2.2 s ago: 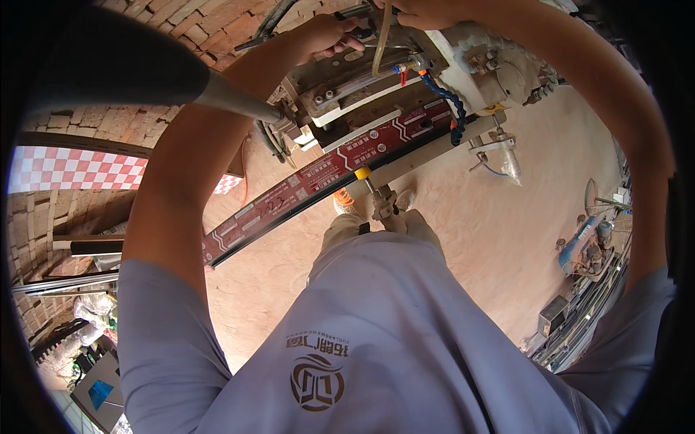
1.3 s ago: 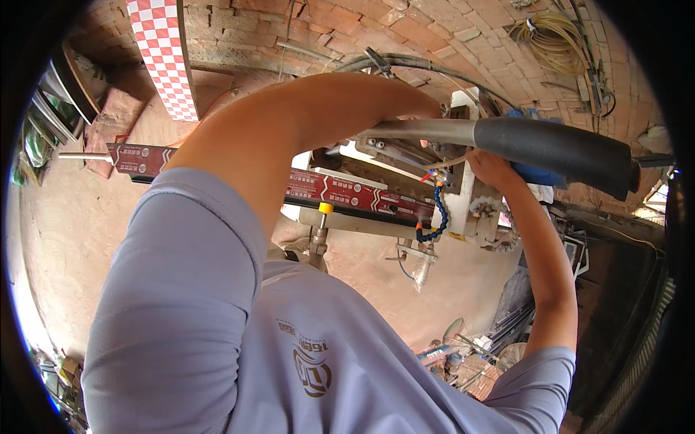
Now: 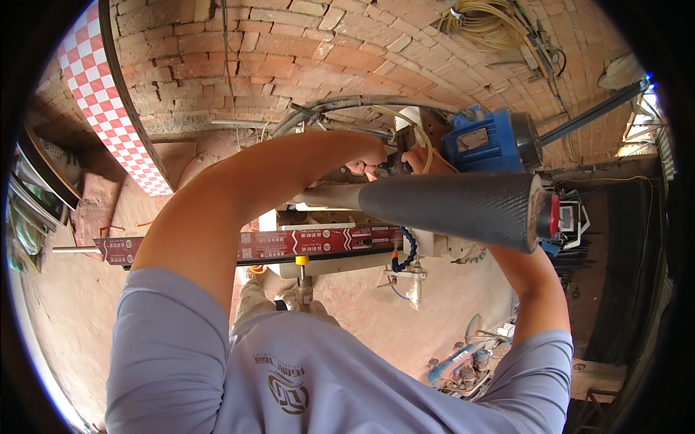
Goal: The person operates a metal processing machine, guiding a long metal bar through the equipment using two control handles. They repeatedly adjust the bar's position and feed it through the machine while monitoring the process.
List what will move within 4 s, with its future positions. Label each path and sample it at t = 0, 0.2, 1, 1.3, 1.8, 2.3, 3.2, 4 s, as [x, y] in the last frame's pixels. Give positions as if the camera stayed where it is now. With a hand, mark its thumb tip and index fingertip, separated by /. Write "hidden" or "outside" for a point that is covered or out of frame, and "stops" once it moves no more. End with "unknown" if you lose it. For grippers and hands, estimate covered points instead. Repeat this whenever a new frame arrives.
left hand: [381, 162]/[378, 169] [385, 163]/[378, 170] [387, 160]/[370, 160] [389, 160]/[372, 157] [389, 162]/[372, 157] [389, 166]/[373, 157] [391, 178]/[377, 162] [375, 189]/[363, 168]
right hand: [405, 175]/[405, 161] [410, 180]/[408, 162] [420, 168]/[408, 152] [423, 168]/[410, 153] [423, 169]/[411, 155] [424, 169]/[412, 153] [418, 170]/[413, 144] [406, 168]/[402, 157]

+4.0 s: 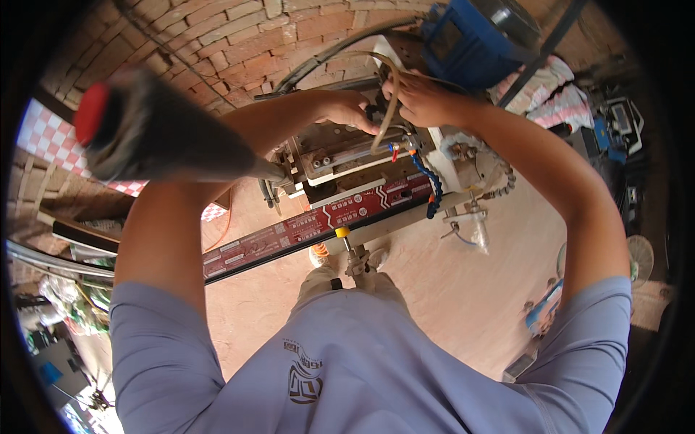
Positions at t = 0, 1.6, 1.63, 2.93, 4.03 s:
long steel lever with black grip and red button: [201, 146] [193, 186] [196, 192] [201, 234] [220, 255]
white milling head with blue motor: [467, 136] [535, 203] [535, 202] [539, 195] [497, 171]
left hand: [378, 138]/[363, 122] [195, 261]/[214, 287] [207, 283]/[224, 304] [257, 357]/[258, 358] [289, 389]/[286, 379]
right hand: [404, 104]/[391, 94] [529, 98]/[528, 108] [528, 98]/[527, 109] [521, 94]/[520, 105] [530, 100]/[532, 116]

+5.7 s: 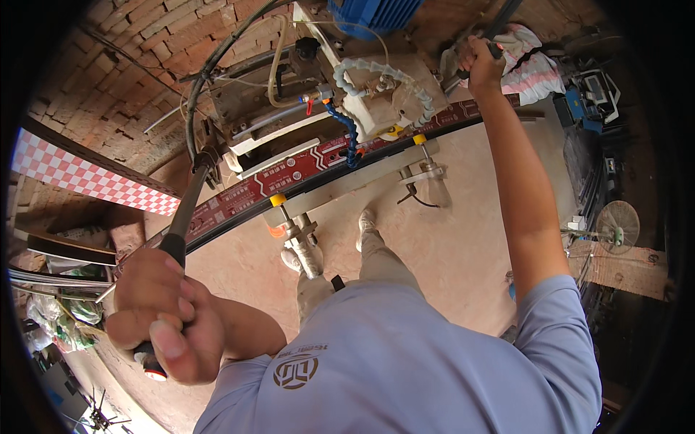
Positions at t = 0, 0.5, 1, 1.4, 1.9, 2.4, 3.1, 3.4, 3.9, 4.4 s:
long steel lever with black grip and red button: [179, 226] [179, 226] [189, 231] [213, 256] [221, 264] [222, 265] [234, 269] [237, 270] stops
short control handle with black grip and red button: [475, 63] [475, 64] [473, 62] [464, 64] [464, 64] [465, 66] [464, 70] [463, 76] [465, 74] [471, 71]
white milling head with blue motor: [386, 85] [386, 85] [413, 86] [431, 92] [428, 100] [408, 89] [368, 101] [378, 106] [364, 104] [349, 116]
left hand: [167, 333]/[166, 321] [163, 337]/[163, 324] [169, 329]/[173, 322] [213, 347]/[212, 342] [229, 346]/[226, 345] [250, 353]/[242, 350] [284, 366]/[274, 364] [285, 357]/[278, 360] [293, 362]/[282, 361] [300, 366]/[292, 359]
right hand: [470, 38]/[476, 50] [470, 39]/[474, 50] [464, 39]/[471, 53] [455, 40]/[463, 56] [454, 38]/[461, 52] [459, 41]/[466, 52] [464, 44]/[474, 58] [462, 49]/[468, 56] [466, 47]/[472, 58] [473, 40]/[480, 56]

